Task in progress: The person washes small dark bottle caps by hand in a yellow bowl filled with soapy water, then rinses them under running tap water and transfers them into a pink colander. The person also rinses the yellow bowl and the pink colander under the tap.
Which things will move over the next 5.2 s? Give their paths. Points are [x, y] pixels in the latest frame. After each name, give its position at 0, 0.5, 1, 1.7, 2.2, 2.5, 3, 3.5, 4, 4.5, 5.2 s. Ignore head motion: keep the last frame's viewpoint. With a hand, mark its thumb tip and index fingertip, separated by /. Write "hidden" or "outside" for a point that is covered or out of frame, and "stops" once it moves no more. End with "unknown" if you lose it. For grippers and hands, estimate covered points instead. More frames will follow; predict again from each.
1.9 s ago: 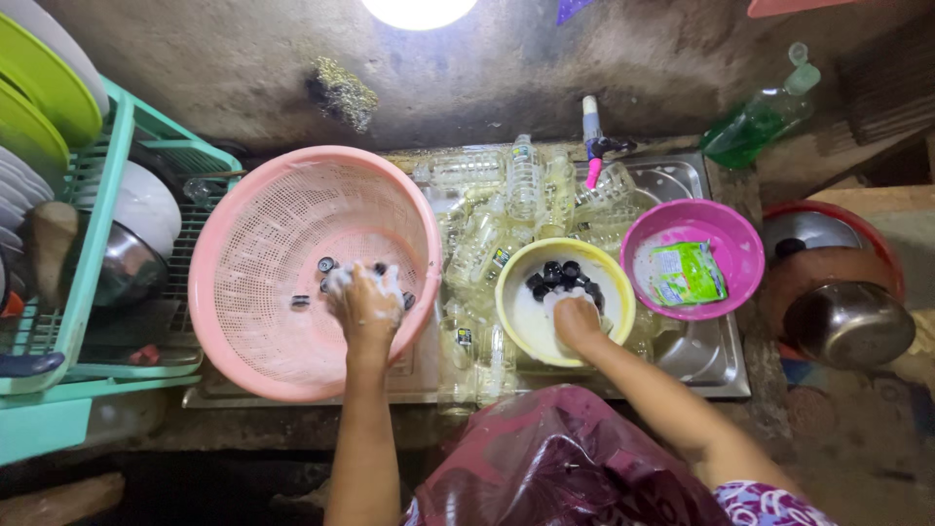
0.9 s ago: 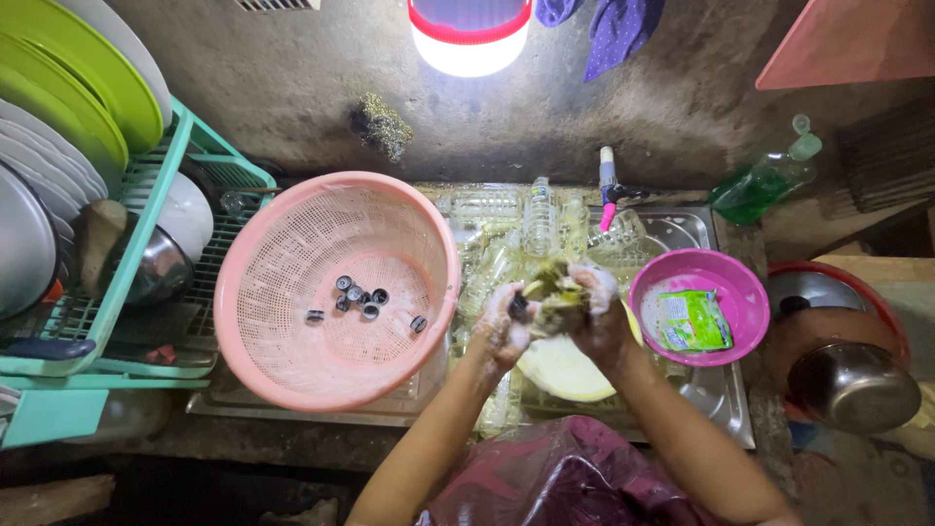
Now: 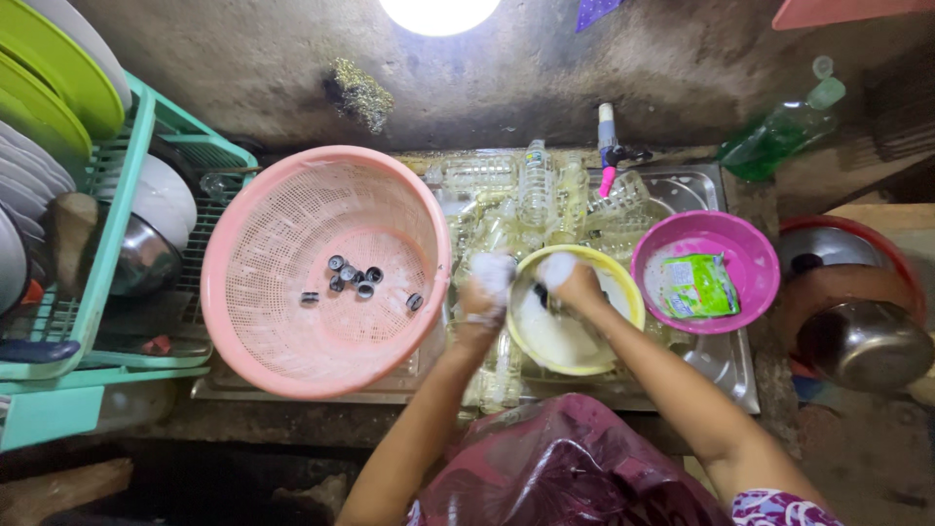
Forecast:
olive green scrubbing net: [555, 303] [555, 317] [549, 309] [540, 296] [564, 287] [557, 278] [557, 262] [521, 275] [504, 298] [484, 222] [542, 264]
small dark bottle cap: [415, 252] [350, 236] stops
small dark bottle cap: hidden [526, 293] hidden hidden [537, 278] [410, 236] hidden hidden hidden hidden hidden
left hand: [504, 270]/[511, 270] [494, 281]/[487, 270] [537, 276]/[543, 286] [534, 275]/[550, 275] [522, 276]/[526, 273] [433, 255]/[414, 238] [530, 282]/[523, 274] [389, 240]/[394, 232] [449, 203]/[456, 196] [405, 144]/[423, 140] [537, 256]/[539, 237]
right hand: [542, 268]/[544, 271] [539, 285]/[536, 277] [536, 309]/[538, 289] [544, 242]/[543, 230] [561, 258]/[549, 252] [600, 279]/[576, 249] [617, 221]/[610, 201] [680, 217]/[674, 206] [578, 340]/[566, 324] [621, 282]/[609, 275] [549, 271]/[550, 262]

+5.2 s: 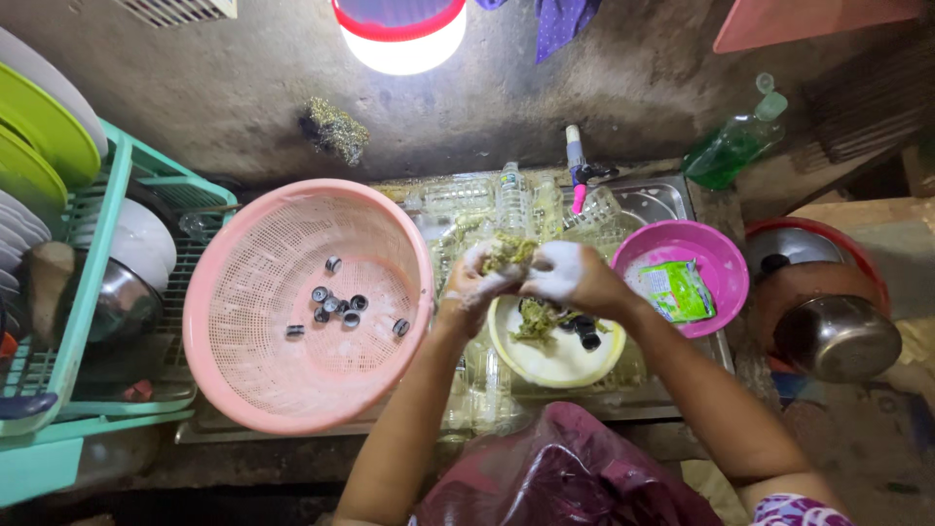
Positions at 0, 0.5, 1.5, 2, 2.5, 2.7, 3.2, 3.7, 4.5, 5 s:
olive green scrubbing net: [523, 281] [595, 271] [769, 189] [732, 216] [659, 277] [629, 281] [639, 291] [627, 287] [569, 288] [545, 250]
small torn scrap of green net: hidden hidden hidden [503, 309] [576, 298] [611, 327] [685, 389] [693, 385] [714, 375] [714, 375]
left hand: [518, 272]/[518, 254] [476, 263]/[473, 257] [513, 268]/[518, 268] [514, 286]/[515, 277] [564, 281]/[568, 269] [567, 310]/[564, 299] [511, 347]/[510, 334] [519, 335]/[524, 331] [533, 278]/[562, 281] [541, 277]/[541, 279]
right hand: [531, 287]/[530, 278] [678, 225]/[658, 221] [861, 66]/[839, 57] [802, 99]/[799, 91] [585, 311]/[576, 287] [642, 292]/[640, 294] [696, 390]/[696, 384] [628, 297]/[634, 282] [599, 280]/[592, 260] [546, 265]/[561, 246]

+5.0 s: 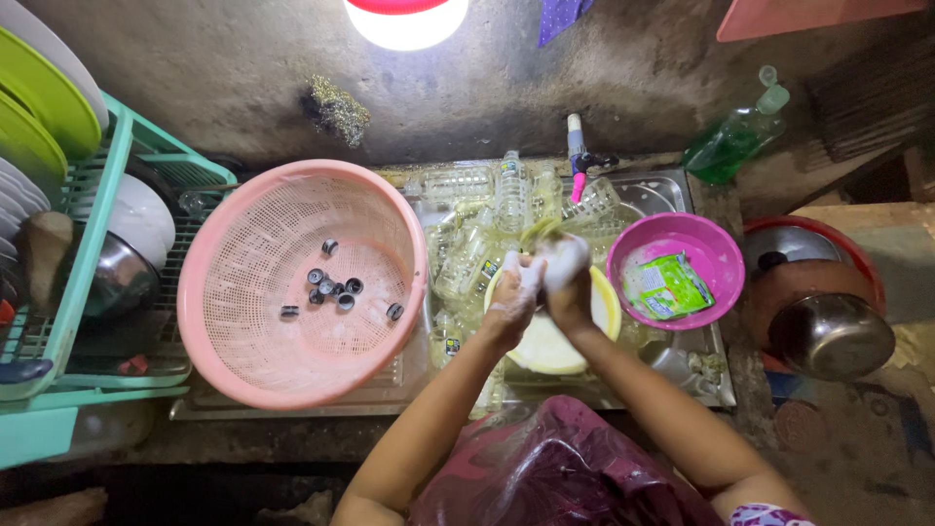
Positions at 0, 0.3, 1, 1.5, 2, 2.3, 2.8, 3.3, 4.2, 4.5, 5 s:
olive green scrubbing net: [544, 241] [540, 270] [548, 286] [553, 294] [514, 304] [553, 300] [550, 255] [547, 292] [513, 296] [503, 293] [542, 293]
small dark bottle cap: [524, 263] [500, 277] [407, 302] [330, 322] stops
small dark bottle cap: hidden hidden hidden hidden hidden hidden hidden [477, 281] [360, 296] stops
left hand: [539, 268]/[538, 271] [491, 260]/[511, 262] [394, 267]/[391, 262] [476, 274]/[479, 268] [511, 267]/[520, 267] [519, 260]/[533, 264] [547, 288]/[555, 298] [464, 266]/[481, 277] [510, 278]/[520, 287] [502, 270]/[514, 279] [512, 287]/[522, 280]
right hand: [544, 255]/[559, 237] [526, 281]/[543, 255] [530, 304]/[539, 306] [547, 288]/[546, 281] [515, 306]/[505, 292] [546, 275]/[537, 274] [553, 240]/[554, 234] [518, 260]/[534, 260] [521, 299]/[524, 282] [514, 304]/[517, 276] [543, 270]/[535, 258]

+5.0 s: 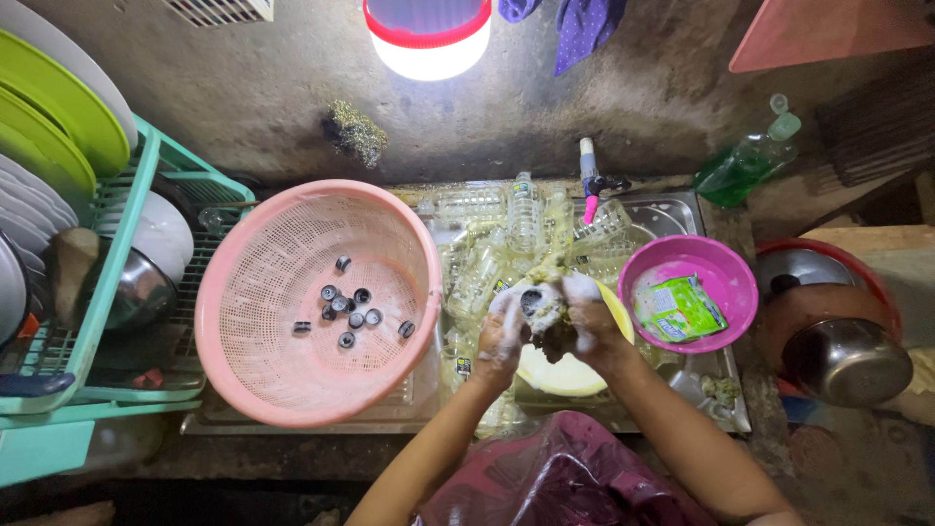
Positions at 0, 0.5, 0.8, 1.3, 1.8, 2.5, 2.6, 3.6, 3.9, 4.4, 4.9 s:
olive green scrubbing net: [552, 313] [525, 301] [558, 284] [557, 340] [547, 311] hidden hidden [575, 331] [564, 341] [540, 364] [549, 299]
small dark bottle cap: [530, 301] [512, 302] [502, 303] [354, 340] stops
small dark bottle cap: hidden hidden hidden hidden [518, 304] [520, 307] [520, 308] hidden hidden [383, 316] [383, 316]
left hand: [522, 306]/[532, 299] [537, 314]/[539, 307] [496, 303]/[498, 302] [455, 306]/[446, 297] [515, 281]/[535, 296] [535, 314]/[536, 294] [510, 288]/[523, 297] [417, 298]/[419, 276] [428, 306]/[426, 292] [527, 277]/[525, 278] [499, 273]/[510, 280]
right hand: [554, 290]/[546, 278] [531, 313]/[530, 291] [548, 255]/[552, 254] [546, 319]/[547, 311] [552, 299]/[544, 281] [548, 335]/[543, 320] [557, 311]/[556, 294] [550, 289]/[554, 288] [548, 321]/[550, 324] [533, 335]/[534, 327] [548, 288]/[545, 286]

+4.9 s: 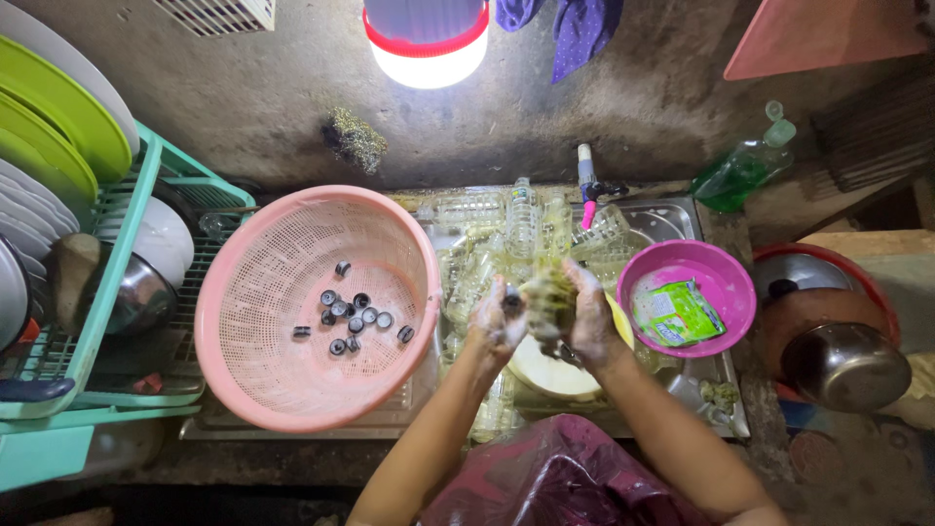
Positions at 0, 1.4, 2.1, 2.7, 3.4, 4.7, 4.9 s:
olive green scrubbing net: [548, 304] [545, 329] [526, 309] [524, 287] hidden [542, 339] hidden
small dark bottle cap: [513, 304] hidden hidden hidden hidden [392, 301] [392, 301]
left hand: [498, 278]/[510, 284] [521, 310]/[523, 290] [506, 292]/[518, 302] [515, 318]/[530, 316] [423, 306]/[400, 293] [530, 312]/[542, 315] [526, 314]/[534, 307]
right hand: [547, 293]/[544, 291] [533, 333]/[536, 303] [533, 311]/[533, 297] [507, 341]/[505, 332] [527, 334]/[530, 334] [549, 275]/[546, 269] [524, 311]/[522, 304]

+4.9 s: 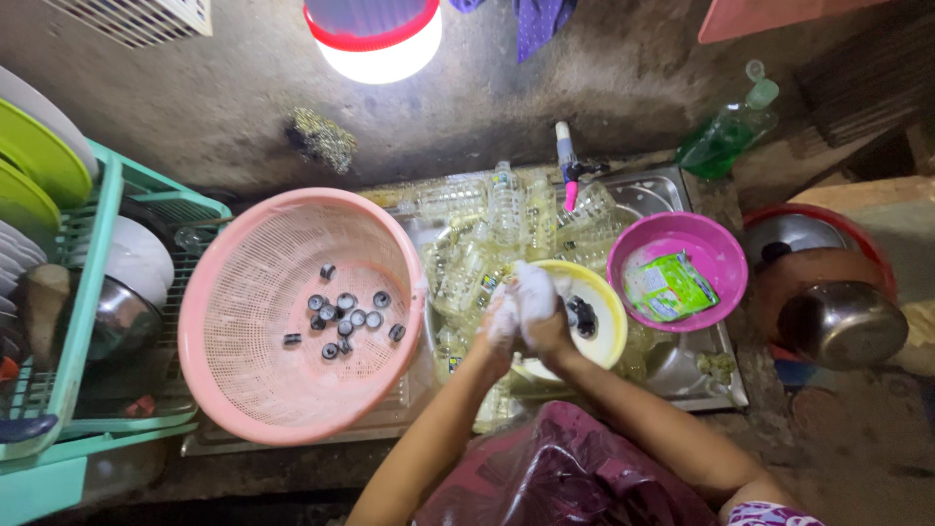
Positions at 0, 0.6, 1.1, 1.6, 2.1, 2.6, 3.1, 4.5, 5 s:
olive green scrubbing net: hidden hidden hidden [539, 304] [536, 310] [568, 316] [535, 328] [524, 308] hidden
small dark bottle cap: hidden hidden hidden [492, 296] [419, 327] [336, 363] stops
left hand: [519, 298]/[527, 290] [360, 297]/[344, 284] [510, 289]/[503, 289] [492, 267]/[500, 275] [518, 295]/[528, 299] [459, 290]/[461, 282] [483, 293]/[474, 285] [515, 279]/[529, 276] [407, 312]/[380, 302]
right hand: [517, 296]/[514, 288] [552, 353]/[553, 351] [512, 337]/[500, 323] [542, 267]/[535, 261] [534, 265]/[535, 262] [544, 291]/[556, 287] [503, 291]/[501, 295] [515, 283]/[514, 273] [562, 319]/[562, 319]

